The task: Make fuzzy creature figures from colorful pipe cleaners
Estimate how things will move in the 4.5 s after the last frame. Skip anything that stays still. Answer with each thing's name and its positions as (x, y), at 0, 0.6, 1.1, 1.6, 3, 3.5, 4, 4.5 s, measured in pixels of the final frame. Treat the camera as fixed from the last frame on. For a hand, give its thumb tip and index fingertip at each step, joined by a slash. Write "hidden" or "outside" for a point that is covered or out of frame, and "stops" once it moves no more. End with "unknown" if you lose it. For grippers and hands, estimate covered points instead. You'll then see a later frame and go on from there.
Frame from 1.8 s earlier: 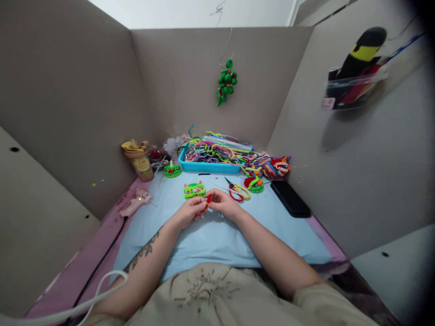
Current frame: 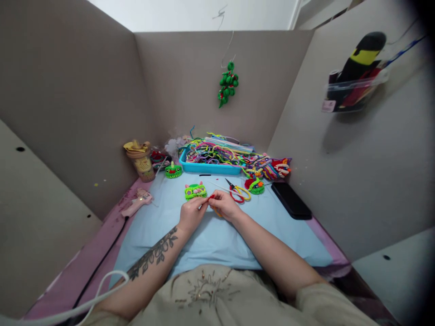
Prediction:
left hand: (207, 203)/(210, 200) (206, 201)/(208, 198) (207, 199)/(207, 203) (211, 205)/(207, 210) (205, 198)/(206, 200) (205, 199)/(204, 198) stops

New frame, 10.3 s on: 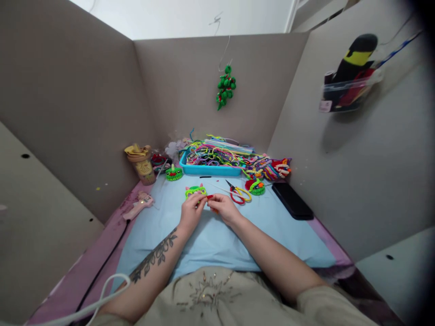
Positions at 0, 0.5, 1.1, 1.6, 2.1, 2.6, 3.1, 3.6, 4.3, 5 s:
left hand: (205, 200)/(207, 198) (206, 196)/(204, 206) (207, 198)/(206, 204) stops

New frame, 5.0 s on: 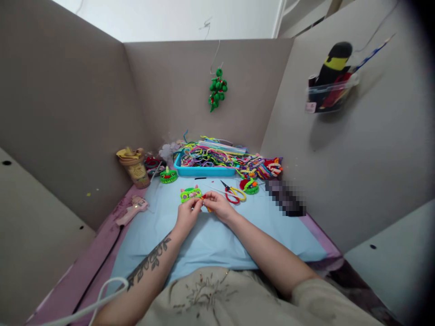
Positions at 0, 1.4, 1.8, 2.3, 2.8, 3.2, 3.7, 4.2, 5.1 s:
left hand: (202, 201)/(203, 204) (203, 199)/(202, 204) (200, 200)/(201, 205) (203, 201)/(203, 206) (204, 203)/(202, 210) (207, 202)/(205, 205) (204, 200)/(205, 207) (205, 204)/(205, 213) (203, 200)/(204, 207)

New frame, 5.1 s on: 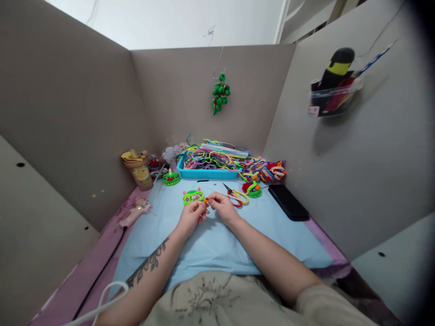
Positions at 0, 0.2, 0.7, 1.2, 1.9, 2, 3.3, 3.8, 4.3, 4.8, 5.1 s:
small red and orange pipe cleaner piece: (207, 201) (207, 203) (208, 205) (208, 203) (207, 204) (208, 205) (208, 205) (217, 196) stops
pink hot glue gun: (136, 211) (136, 211) (136, 211) (136, 211) (136, 211) (136, 211) (138, 209) (150, 189) (202, 210) stops
left hand: (205, 203)/(206, 209) (207, 204)/(209, 210) (208, 206)/(207, 216) (207, 205)/(208, 209) (208, 204)/(209, 211) (208, 204)/(210, 207) (143, 216)/(138, 213) (169, 196)/(164, 187) (204, 219)/(206, 214) (205, 221)/(204, 221) (205, 221)/(205, 220)
right hand: (208, 200)/(208, 201) (208, 200)/(208, 203) (208, 204)/(207, 206) (207, 201)/(208, 204) (207, 201)/(207, 204) (208, 199)/(208, 203) (207, 204)/(208, 205) (217, 192)/(218, 194) stops

